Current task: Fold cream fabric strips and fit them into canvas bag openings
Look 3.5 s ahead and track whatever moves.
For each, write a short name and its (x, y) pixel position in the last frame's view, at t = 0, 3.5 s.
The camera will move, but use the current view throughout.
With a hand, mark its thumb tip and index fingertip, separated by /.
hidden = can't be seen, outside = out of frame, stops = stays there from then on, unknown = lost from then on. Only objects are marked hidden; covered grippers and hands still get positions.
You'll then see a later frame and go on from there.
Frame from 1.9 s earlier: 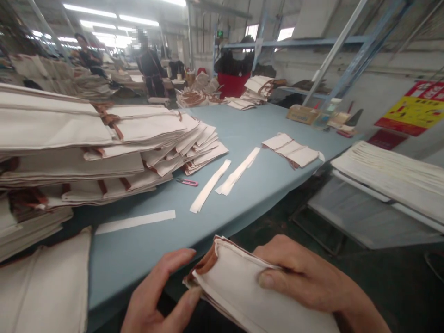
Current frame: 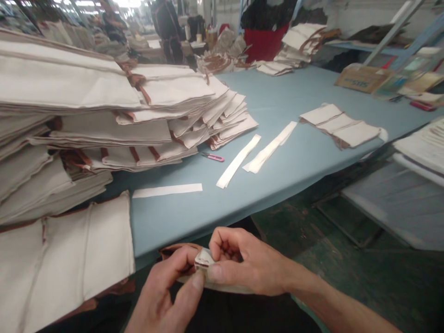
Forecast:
cream canvas bag with brown lining: (205, 273) (209, 298)
right hand: (196, 293)/(217, 265) (184, 308)/(195, 263)

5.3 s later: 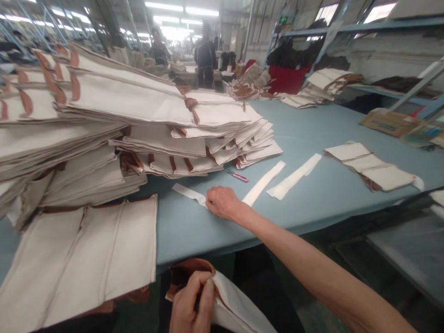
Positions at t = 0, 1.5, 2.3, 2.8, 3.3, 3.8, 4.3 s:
cream canvas bag with brown lining: (222, 301) (248, 308) (265, 314) (255, 311) (261, 274) (265, 288) (263, 298)
cream fabric strip: (200, 198) (283, 278) (386, 298) (311, 274) (367, 281) (347, 274) (330, 277)
left hand: (210, 280)/(218, 290) (227, 263)/(238, 259) (245, 261)/(239, 256) (244, 282)/(239, 299) (263, 256)/(260, 263) (267, 258)/(264, 250) (261, 265)/(261, 258)
right hand: (204, 205)/(207, 199) (260, 287)/(228, 259) (301, 228)/(276, 244) (268, 256)/(261, 278) (278, 273)/(282, 285) (271, 255)/(279, 266) (262, 257)/(274, 269)

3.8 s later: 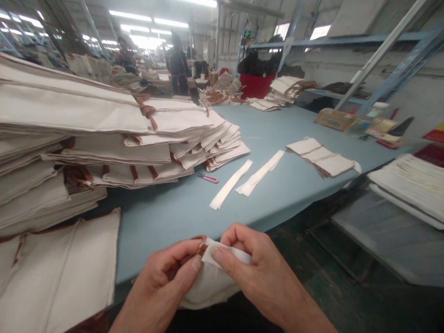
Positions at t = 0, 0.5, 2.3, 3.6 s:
cream canvas bag with brown lining: (207, 285) (204, 296) (195, 279) (205, 295)
cream fabric strip: (228, 254) (221, 259) (217, 273) (220, 281)
left hand: (207, 255)/(214, 249) (202, 263)/(210, 256) (208, 258)/(213, 261) (208, 252)/(207, 262)
right hand: (214, 251)/(225, 261) (207, 255)/(220, 265) (207, 253)/(217, 260) (229, 306)/outside

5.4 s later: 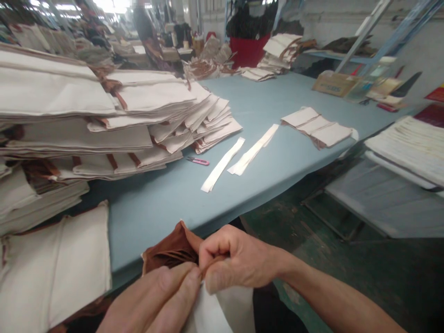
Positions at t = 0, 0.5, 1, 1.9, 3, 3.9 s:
cream canvas bag with brown lining: (205, 296) (204, 291) (202, 299) (208, 288) (222, 282) (208, 288)
cream fabric strip: (214, 313) (224, 304) (221, 318) (247, 304) hidden hidden
right hand: (193, 305)/(213, 284) (196, 266)/(230, 264) (209, 271)/(223, 285) (231, 251)/(249, 273) (222, 253)/(223, 245) (207, 247)/(204, 256)

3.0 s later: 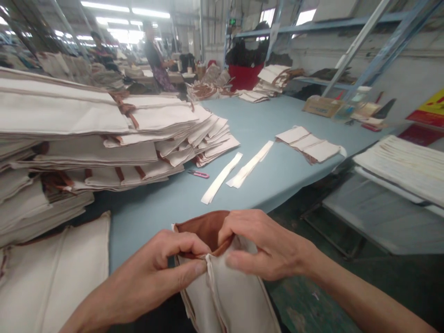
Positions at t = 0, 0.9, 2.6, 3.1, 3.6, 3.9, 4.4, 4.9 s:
cream canvas bag with brown lining: (222, 287) (209, 293) (196, 281) (206, 319) (204, 321) (209, 324) (212, 319) (202, 320)
left hand: (206, 260)/(205, 277) (199, 261)/(193, 277) (196, 271)/(201, 278) (194, 285)/(211, 285) (193, 283)/(190, 311) (193, 284)/(189, 313) (187, 279)/(187, 296) (180, 280)/(165, 308)
right hand: (222, 258)/(223, 252) (208, 254)/(206, 262) (216, 254)/(211, 257) (197, 272)/(202, 284) (194, 271)/(203, 283) (205, 266)/(202, 280) (198, 261)/(201, 265) (182, 297)/(204, 282)

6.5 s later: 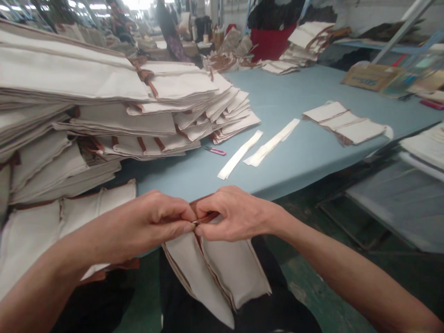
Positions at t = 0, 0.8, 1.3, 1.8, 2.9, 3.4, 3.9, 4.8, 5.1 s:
cream canvas bag with brown lining: (214, 264) (236, 252) (219, 259) (229, 258) (249, 252) (245, 250) (247, 248) (226, 248) (221, 242)
cream fabric strip: hidden (269, 231) hidden hidden hidden (293, 237) hidden hidden hidden
right hand: (203, 230)/(215, 226) (198, 220)/(229, 209) (204, 229)/(214, 233) (211, 234)/(227, 231) (237, 275)/(237, 248) (227, 189)/(226, 230) (221, 218)/(247, 228) (223, 239)/(244, 250) (220, 219)/(241, 240)

